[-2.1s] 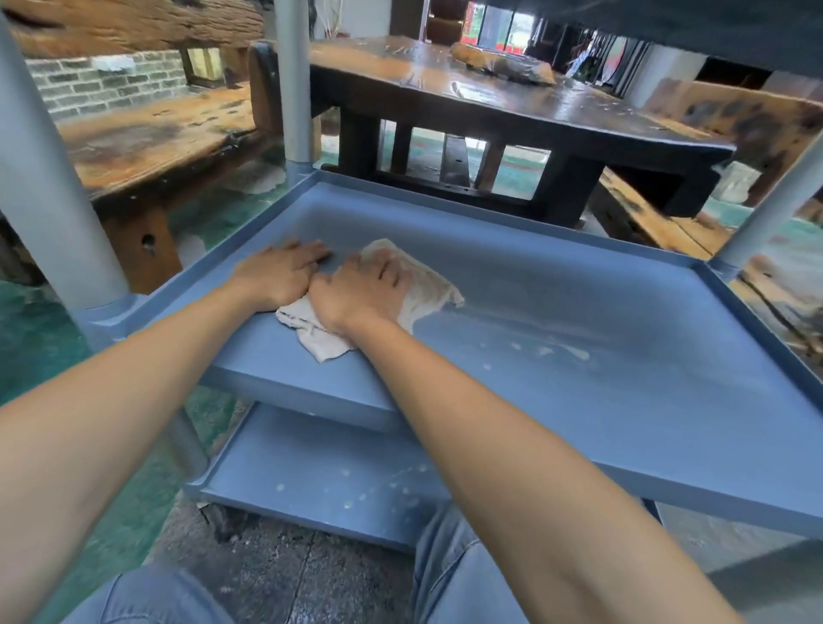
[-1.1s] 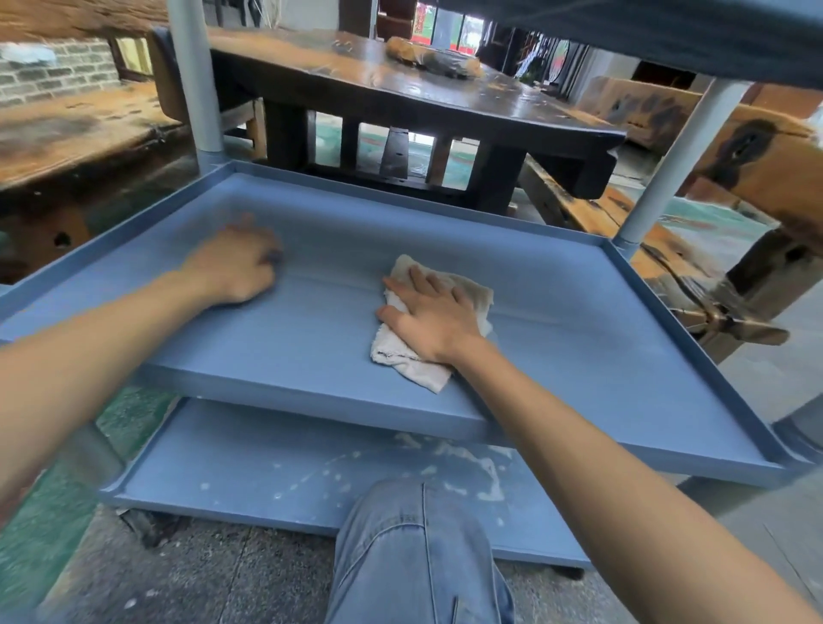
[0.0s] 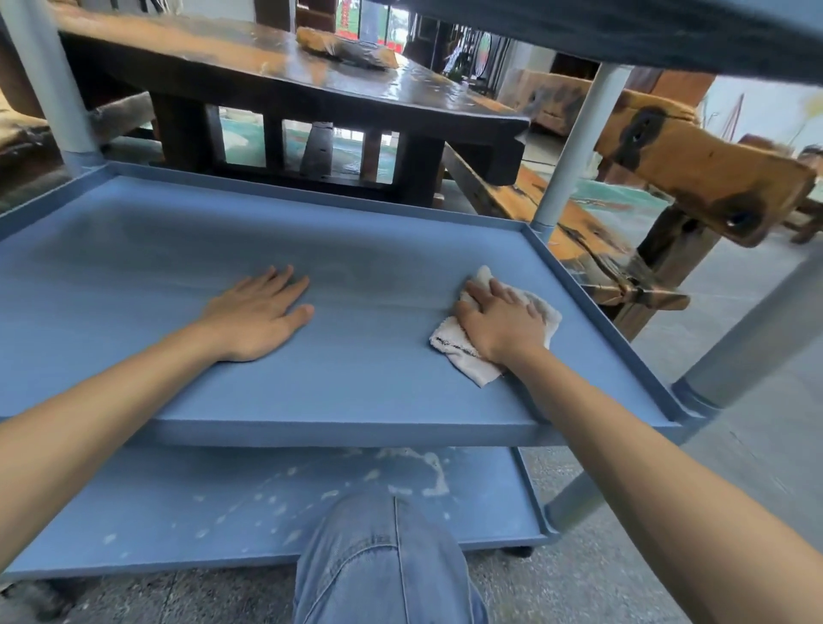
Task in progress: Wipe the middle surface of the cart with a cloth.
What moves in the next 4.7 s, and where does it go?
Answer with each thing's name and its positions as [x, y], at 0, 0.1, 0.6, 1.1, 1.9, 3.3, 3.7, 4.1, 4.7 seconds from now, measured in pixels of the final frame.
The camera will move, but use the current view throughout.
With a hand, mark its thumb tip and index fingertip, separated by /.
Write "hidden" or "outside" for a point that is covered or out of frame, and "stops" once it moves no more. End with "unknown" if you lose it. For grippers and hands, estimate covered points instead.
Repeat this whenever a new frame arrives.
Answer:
white cloth: [495, 327] [509, 329] [507, 337] [536, 345] [544, 371] [96, 351] outside outside outside
left hand: [308, 306]/[305, 274] [309, 305]/[305, 273] [310, 304]/[306, 273] [310, 303]/[306, 273] [306, 305]/[303, 275] outside outside outside outside
right hand: [464, 299]/[467, 286] [478, 300]/[485, 294] [502, 322]/[492, 299] [539, 348]/[556, 324] [545, 363]/[518, 333] outside/[86, 283] outside outside [15, 428]/outside

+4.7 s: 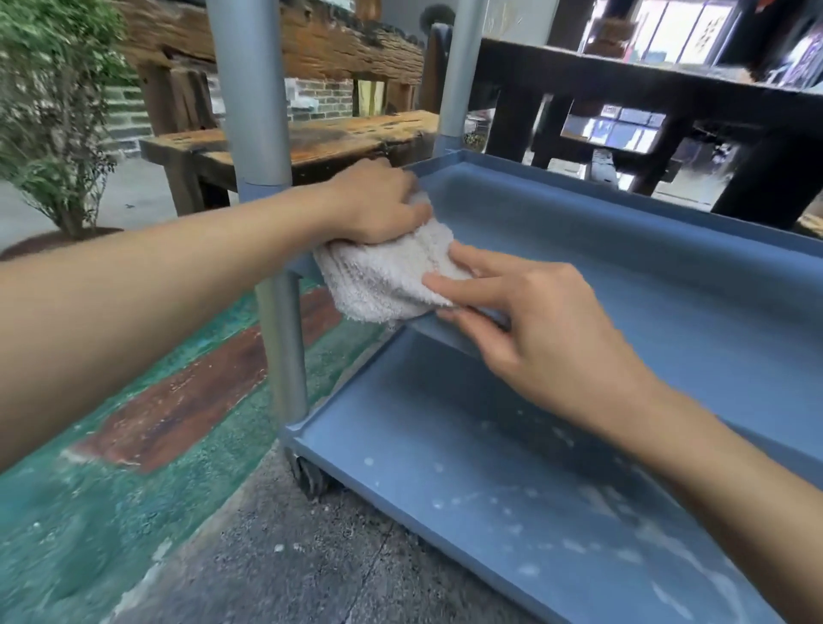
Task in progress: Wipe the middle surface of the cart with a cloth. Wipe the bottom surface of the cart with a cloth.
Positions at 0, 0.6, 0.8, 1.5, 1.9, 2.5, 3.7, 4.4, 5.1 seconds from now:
white cloth: [388, 268] [425, 312] [421, 303] [341, 574] [401, 522] [396, 455] [404, 422] [464, 348] [461, 346]
left hand: [434, 198]/[413, 184] [431, 231]/[474, 200] [431, 243]/[456, 244] [347, 415]/[372, 360] [373, 537]/[374, 493] [379, 400]/[370, 398] [366, 362]/[367, 350] [383, 368]/[375, 349] [406, 364]/[390, 351]
right hand: [447, 309]/[420, 279] [523, 315]/[515, 281] [464, 297]/[485, 299] [490, 475]/[470, 481] [462, 463]/[451, 484] [456, 436]/[449, 440] [368, 411]/[353, 386] [451, 330]/[460, 316] [435, 334]/[434, 315]

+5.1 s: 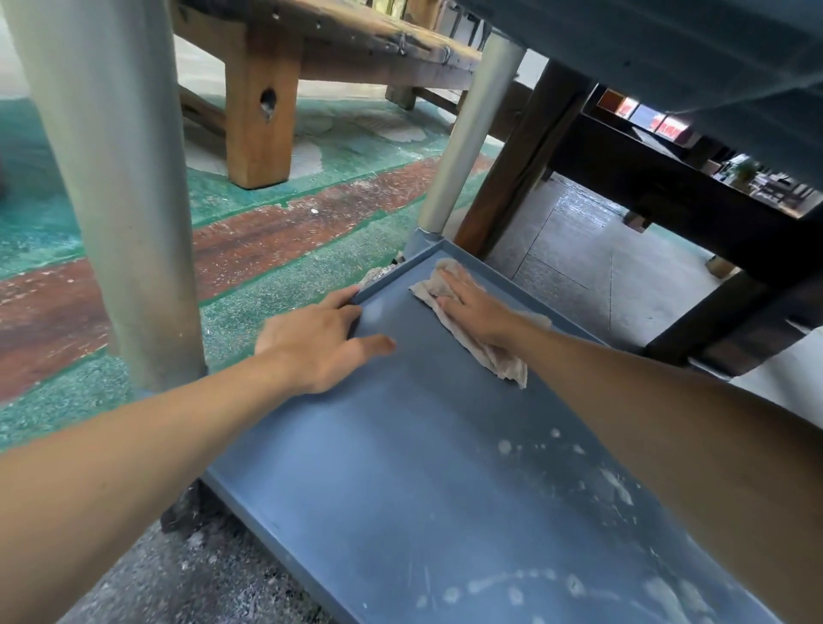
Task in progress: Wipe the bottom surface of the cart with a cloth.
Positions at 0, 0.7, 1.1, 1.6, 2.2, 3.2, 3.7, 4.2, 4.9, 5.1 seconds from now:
white cloth: [473, 322] [539, 359] [589, 402] [610, 404] [758, 510] outside outside outside outside outside
left hand: [398, 336]/[371, 309] [382, 351]/[376, 306] [419, 361]/[396, 350] [449, 391]/[427, 349] [445, 399]/[401, 349] unknown
right hand: [439, 297]/[441, 269] [542, 326]/[551, 315] [593, 355]/[581, 351] [586, 399]/[575, 409] [729, 500]/[718, 473] [805, 573]/[777, 527] unknown

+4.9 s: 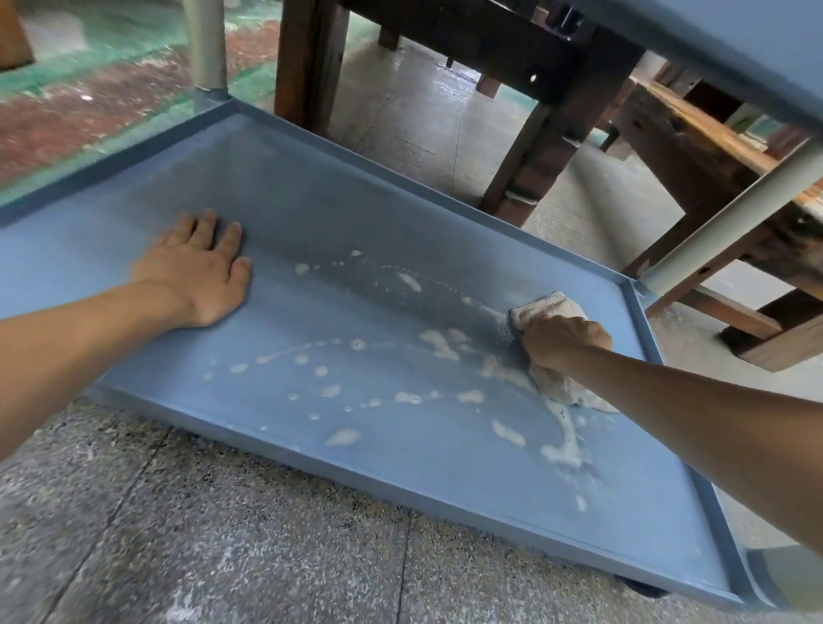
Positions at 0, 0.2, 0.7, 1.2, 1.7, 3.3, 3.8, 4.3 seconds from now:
white cloth: [558, 347] [529, 344] [486, 316] [463, 305] [327, 245] [112, 271] [142, 309] [188, 324]
left hand: [248, 255]/[233, 219] [245, 257]/[232, 220] [171, 208]/[170, 187] [87, 217]/[68, 167] [79, 178]/[79, 168] unknown
right hand: [540, 323]/[554, 333] [515, 338]/[489, 320] [467, 284]/[501, 288] [440, 271]/[473, 264] [296, 221]/[312, 207] [35, 305]/outside [118, 368]/[52, 334] [101, 294]/[159, 239]

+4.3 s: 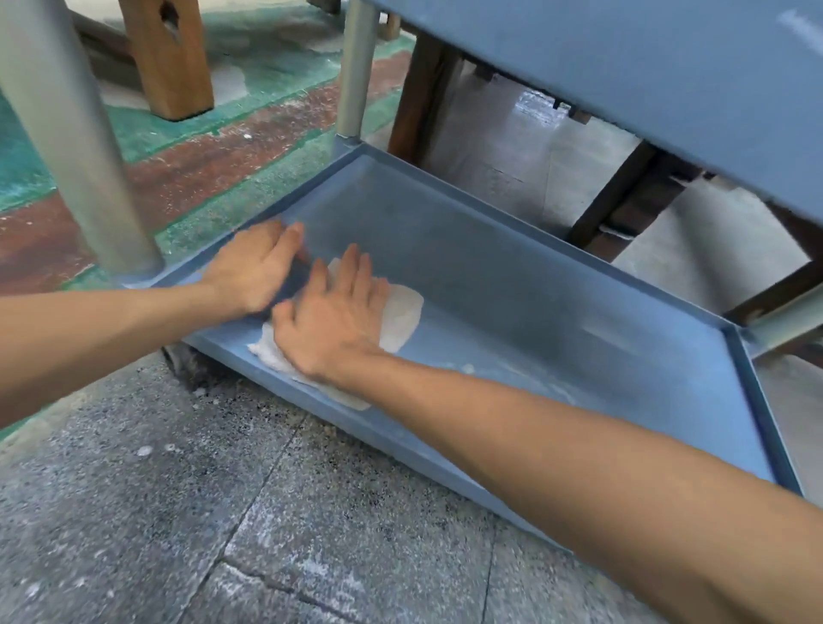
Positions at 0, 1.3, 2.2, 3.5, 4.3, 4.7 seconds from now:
white cloth: [339, 335] [451, 381] [558, 423] [722, 510] [734, 557] [728, 557]
left hand: [300, 223]/[304, 267] [470, 320]/[457, 301] [567, 377]/[555, 352] [582, 415]/[564, 371] [579, 427]/[564, 371] [574, 400]/[562, 377]
right hand: [289, 307]/[324, 265] [398, 381]/[426, 325] [510, 421]/[533, 367] [699, 495]/[678, 445] [712, 508]/[755, 569] [770, 513]/[753, 482]

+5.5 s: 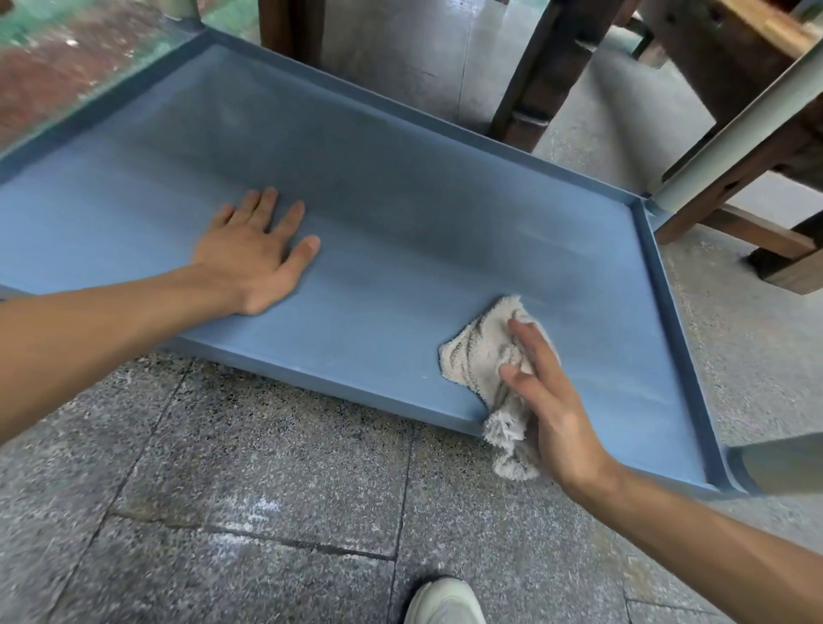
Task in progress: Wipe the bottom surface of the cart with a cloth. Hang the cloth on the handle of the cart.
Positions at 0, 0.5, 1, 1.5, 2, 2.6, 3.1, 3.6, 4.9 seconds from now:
white cloth: [499, 376] [323, 335] [225, 329] [16, 452] [12, 458] [373, 314] [330, 304] [203, 312] hidden
left hand: [313, 240]/[297, 201] [287, 210]/[296, 203] [257, 196]/[279, 226] [68, 260]/[144, 281] outside [219, 283]/[226, 247] [89, 335]/[135, 277] [54, 323]/[92, 270] unknown
right hand: [503, 369]/[505, 318] [273, 365]/[321, 280] [210, 364]/[207, 285] [39, 453]/outside outside [375, 298]/[365, 262] [310, 331]/[324, 263] [200, 340]/[178, 273] unknown

